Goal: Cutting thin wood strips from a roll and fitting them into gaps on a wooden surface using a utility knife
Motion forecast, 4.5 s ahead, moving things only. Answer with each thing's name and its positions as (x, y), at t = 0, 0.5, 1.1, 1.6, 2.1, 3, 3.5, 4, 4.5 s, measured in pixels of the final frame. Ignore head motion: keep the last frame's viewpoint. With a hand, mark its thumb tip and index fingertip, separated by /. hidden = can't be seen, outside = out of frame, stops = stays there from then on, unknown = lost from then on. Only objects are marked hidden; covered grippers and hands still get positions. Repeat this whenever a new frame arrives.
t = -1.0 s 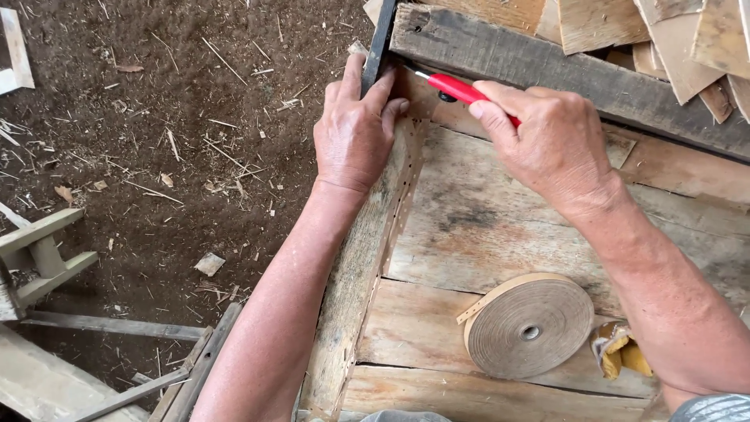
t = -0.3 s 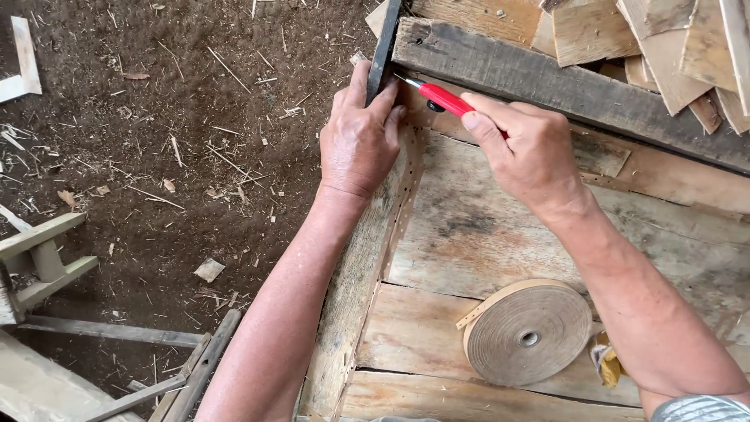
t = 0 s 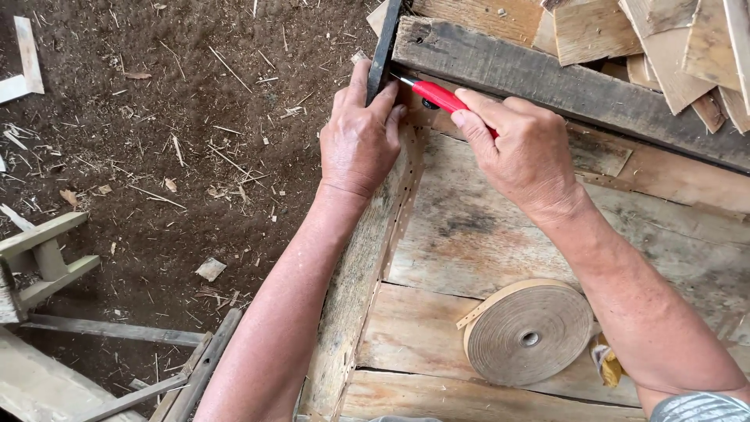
red utility knife: (441, 97) (472, 96) (440, 91) (440, 88) (447, 99) (493, 110) (527, 130) (474, 125) (456, 110)
right hand: (460, 113)/(461, 90) (492, 116)/(491, 100) (465, 101)/(459, 87) (460, 99)/(458, 83) (467, 114)/(467, 94) (511, 129)/(512, 104) (530, 162)/(540, 124) (481, 158)/(494, 118) (466, 134)/(476, 101)

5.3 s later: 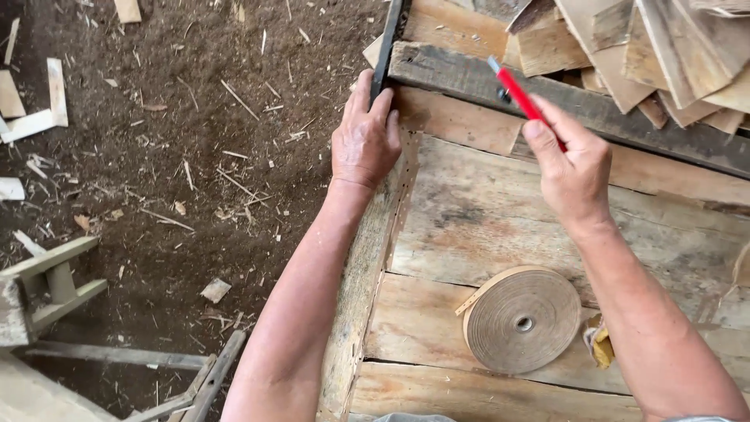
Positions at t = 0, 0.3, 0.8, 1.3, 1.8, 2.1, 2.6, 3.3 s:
red utility knife: (520, 97) (474, 125) (454, 113) (486, 118) (563, 259) (488, 380) (482, 421) outside
left hand: (393, 114)/(392, 93) (406, 119)/(400, 96) (405, 120)/(402, 105) (403, 120)/(400, 106) (384, 113)/(397, 92) (379, 153)/(399, 111) (351, 346)/(330, 320) (318, 359)/(312, 338)
right hand: (528, 125)/(532, 97) (486, 143)/(490, 118) (465, 123)/(463, 105) (500, 129)/(500, 110) (588, 290)/(571, 257) (509, 409)/(491, 379) outside outside

